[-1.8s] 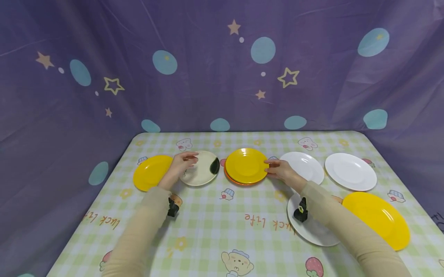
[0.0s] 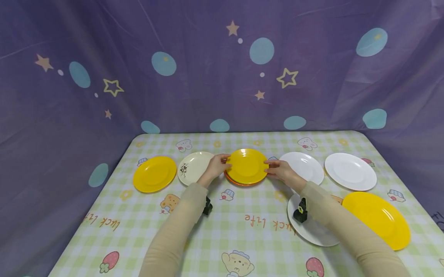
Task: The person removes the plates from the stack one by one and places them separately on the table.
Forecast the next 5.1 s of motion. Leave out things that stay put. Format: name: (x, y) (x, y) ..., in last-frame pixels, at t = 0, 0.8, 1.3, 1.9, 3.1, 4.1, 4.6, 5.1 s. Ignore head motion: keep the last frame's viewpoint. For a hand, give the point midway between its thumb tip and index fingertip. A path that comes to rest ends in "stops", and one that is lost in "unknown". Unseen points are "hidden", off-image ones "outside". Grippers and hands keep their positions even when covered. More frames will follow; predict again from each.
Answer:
yellow plate: (247, 166) (247, 166) (248, 167) (248, 168) (239, 170) (226, 181) (213, 189) (198, 197)
left hand: (226, 160) (225, 159) (224, 159) (224, 162) (214, 165) (202, 171) (189, 176) (175, 182)

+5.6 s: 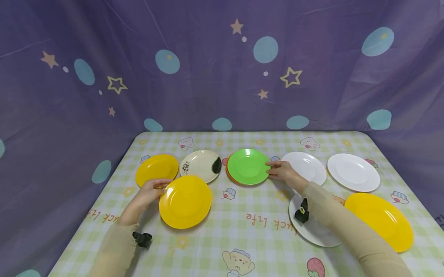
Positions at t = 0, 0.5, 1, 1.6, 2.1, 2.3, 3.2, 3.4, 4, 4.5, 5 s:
yellow plate: (185, 202) (172, 207) (162, 212) (152, 216) stops
left hand: (164, 185) (151, 190) (140, 195) (131, 201) (129, 202) (128, 203) (130, 196) (135, 189) (161, 175) (188, 167) (205, 163)

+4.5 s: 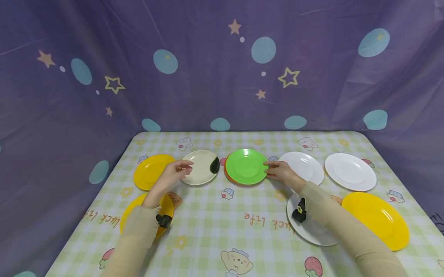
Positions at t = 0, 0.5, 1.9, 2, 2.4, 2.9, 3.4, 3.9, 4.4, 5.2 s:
left hand: (186, 167) (203, 163) (222, 161) (223, 161) (223, 160) (224, 160) (225, 160) (224, 160) (223, 160) (221, 163)

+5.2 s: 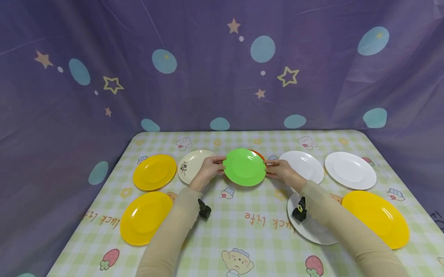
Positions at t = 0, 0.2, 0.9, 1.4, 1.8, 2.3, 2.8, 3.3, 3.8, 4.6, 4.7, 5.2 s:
green plate: (244, 167) (241, 168) (237, 172) (232, 179) (227, 186) (218, 197) (210, 204) (204, 210) (201, 213) stops
left hand: (221, 163) (218, 164) (212, 166) (208, 169) (204, 173) (198, 179) (191, 184) (186, 188) (184, 192) stops

